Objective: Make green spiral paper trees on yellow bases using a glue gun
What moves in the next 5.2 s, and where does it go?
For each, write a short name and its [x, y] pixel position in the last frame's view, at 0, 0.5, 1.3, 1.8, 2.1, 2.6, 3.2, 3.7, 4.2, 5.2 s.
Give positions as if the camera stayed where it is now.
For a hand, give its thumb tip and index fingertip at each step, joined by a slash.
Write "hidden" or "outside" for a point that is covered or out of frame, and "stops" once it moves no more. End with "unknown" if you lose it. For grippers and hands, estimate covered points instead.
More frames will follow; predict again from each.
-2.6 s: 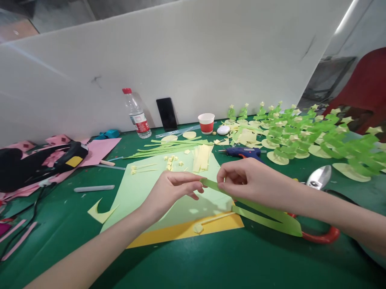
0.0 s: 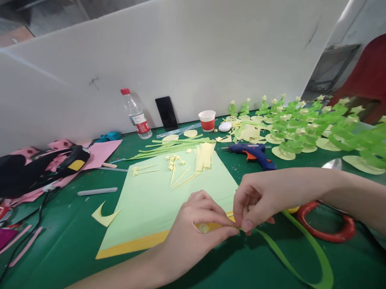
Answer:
green paper strip: [302, 269] [284, 227] [274, 239] [263, 239] [268, 226] [259, 219] [258, 218] [243, 170] [258, 215] [253, 214]
left hand: [240, 231]/[244, 235] [245, 245]/[239, 245] [225, 219]/[223, 231] [234, 217]/[202, 228] [222, 208]/[222, 214] [223, 209]/[205, 218] [220, 213]/[233, 221] [231, 218]/[201, 226] [221, 210]/[234, 215] [217, 203]/[212, 209]

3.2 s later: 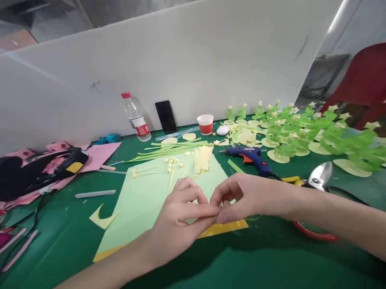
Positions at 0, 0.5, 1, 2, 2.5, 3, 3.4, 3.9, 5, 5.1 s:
green paper strip: [252, 218] [238, 172] [252, 215] [248, 214] [253, 219] [253, 176] [248, 221] [266, 227] [273, 254] [270, 253]
left hand: [217, 213]/[229, 221] [227, 218]/[198, 225] [218, 210]/[230, 215] [214, 203]/[210, 209] [214, 214]/[232, 221] [224, 208]/[201, 219] [222, 216]/[230, 227] [223, 214]/[202, 224] [217, 212]/[198, 217] [216, 210]/[200, 216]
right hand: [212, 225]/[214, 222] [201, 226]/[210, 230] [211, 214]/[215, 220] [205, 211]/[207, 214] [209, 222]/[214, 225] [204, 219]/[206, 223] [212, 222]/[217, 226] [205, 224]/[210, 228] [205, 222]/[206, 223] [202, 222]/[206, 222]

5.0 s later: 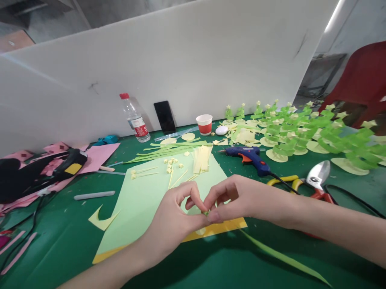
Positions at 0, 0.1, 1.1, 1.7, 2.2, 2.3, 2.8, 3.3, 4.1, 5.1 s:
green paper strip: [271, 252] [268, 251] [263, 238] [268, 238] [256, 238] [255, 248] [257, 244] [249, 239] [239, 239] [259, 241]
left hand: [216, 212]/[197, 216] [215, 209]/[199, 216] [213, 206]/[207, 213] [222, 216]/[229, 218] [225, 215]/[202, 224] [225, 218]/[213, 222] [214, 210]/[220, 219] [219, 210]/[201, 220] [218, 205]/[205, 217] [223, 215]/[207, 224]
right hand: [204, 222]/[205, 223] [201, 222]/[205, 222] [204, 214]/[208, 215] [208, 214]/[213, 219] [202, 221]/[211, 228] [204, 217]/[211, 226] [204, 214]/[214, 225] [198, 218]/[205, 226] [199, 213]/[200, 217] [202, 222]/[209, 227]

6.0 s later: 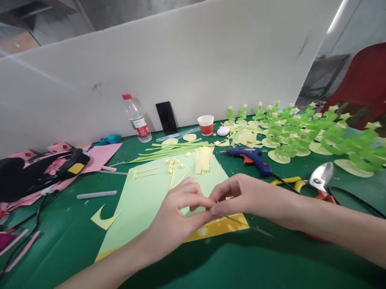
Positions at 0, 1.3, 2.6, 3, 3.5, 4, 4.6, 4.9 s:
green paper strip: [241, 222] [216, 210] [226, 220] [215, 207] [139, 156] [202, 209] [212, 207] [208, 202]
yellow paper stick with star: [214, 222] [214, 222] [214, 222] [214, 222] [213, 212] hidden hidden hidden
left hand: [221, 208]/[218, 221] [222, 211]/[217, 219] [223, 215]/[204, 220] [209, 201]/[214, 205] [163, 158]/[140, 161] [213, 209]/[193, 212] [216, 209]/[225, 212] [214, 206]/[208, 210]
right hand: [205, 216]/[209, 221] [206, 215]/[209, 221] [205, 215]/[212, 223] [210, 205]/[210, 214] [222, 210]/[221, 216] [200, 210]/[202, 210] [207, 216]/[211, 217] [213, 231]/[207, 219]

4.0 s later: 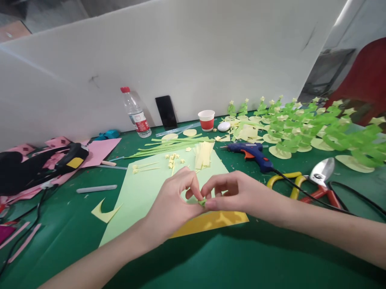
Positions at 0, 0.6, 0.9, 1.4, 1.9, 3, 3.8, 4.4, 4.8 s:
green paper strip: [202, 202] [212, 200] [208, 196] [210, 203] [209, 200] [212, 190] [210, 183] [210, 182] [205, 180]
left hand: [213, 202]/[193, 205] [216, 202]/[225, 206] [215, 199]/[209, 203] [221, 208]/[221, 216] [218, 206]/[211, 207] [211, 192]/[208, 196] [209, 189]/[209, 196] [211, 192]/[206, 187] [208, 185]/[204, 191]
right hand: [201, 203]/[202, 203] [208, 209]/[211, 210] [214, 224]/[208, 212] [206, 208]/[210, 216] [213, 185]/[207, 188] [212, 191]/[212, 200] [208, 177]/[217, 192] [206, 194]/[212, 197] [207, 181]/[211, 185]

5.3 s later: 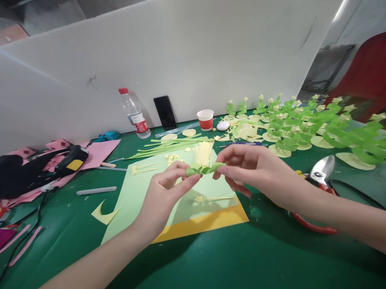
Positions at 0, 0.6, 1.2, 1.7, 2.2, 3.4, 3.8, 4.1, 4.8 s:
green paper strip: [204, 169] [207, 183] [215, 174] [226, 164] [226, 191] [214, 204] [216, 196] [220, 196] [227, 185]
left hand: [199, 176]/[202, 183] [205, 186]/[207, 195] [205, 182]/[202, 197] [203, 176]/[207, 177] [210, 193]/[220, 188] [216, 197]/[225, 217] [217, 201]/[226, 225] [218, 205]/[226, 230] [218, 207]/[222, 234]
right hand: [210, 173]/[217, 172] [207, 191]/[205, 184] [226, 168]/[211, 169] [215, 170]/[226, 177] [208, 189]/[211, 189] [205, 189]/[222, 199] [228, 160]/[229, 161] [245, 158]/[242, 163] [280, 116]/[277, 122]

